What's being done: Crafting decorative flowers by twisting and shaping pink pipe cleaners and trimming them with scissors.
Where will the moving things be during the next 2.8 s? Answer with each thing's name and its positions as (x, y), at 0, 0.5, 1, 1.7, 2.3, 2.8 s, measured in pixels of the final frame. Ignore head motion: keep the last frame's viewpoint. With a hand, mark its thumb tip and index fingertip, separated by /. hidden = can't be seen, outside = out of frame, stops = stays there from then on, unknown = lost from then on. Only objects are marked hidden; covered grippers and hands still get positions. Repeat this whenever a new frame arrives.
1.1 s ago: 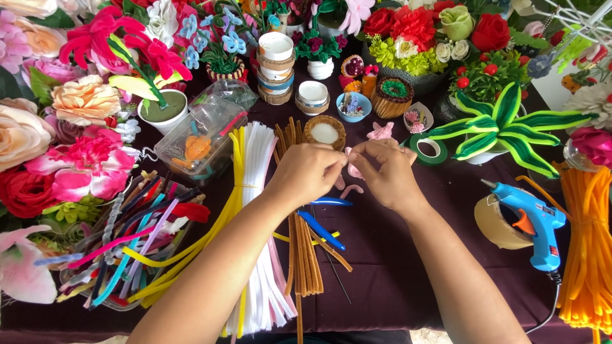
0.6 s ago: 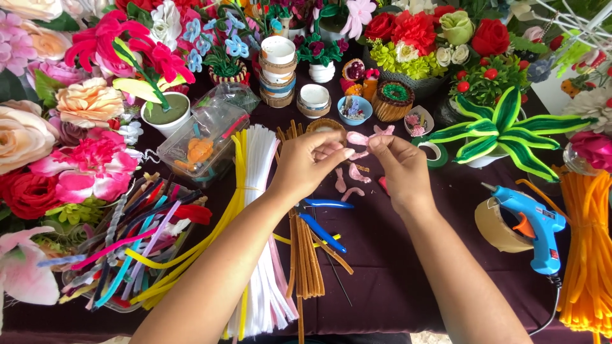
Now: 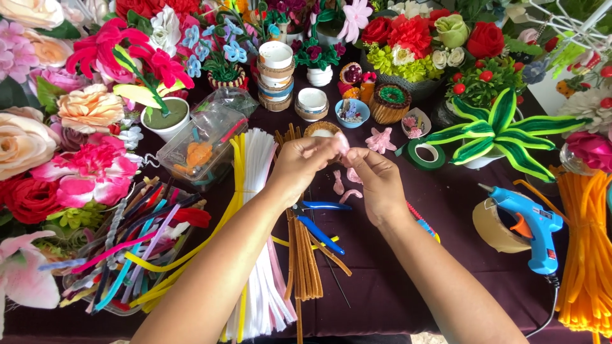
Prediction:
small pink pipe cleaner piece: (341, 143) (349, 152) (352, 152) (353, 153) (350, 157) (352, 159)
left hand: (339, 142)/(342, 145) (344, 155)/(350, 154) (344, 155)/(352, 150) (346, 157)/(350, 161) (351, 162)/(353, 156) (354, 168)/(352, 161)
right hand: (349, 152)/(344, 157) (349, 151)/(348, 153) (348, 153)/(349, 154) (351, 157)/(344, 160) (354, 149)/(351, 153) (361, 151)/(351, 160)

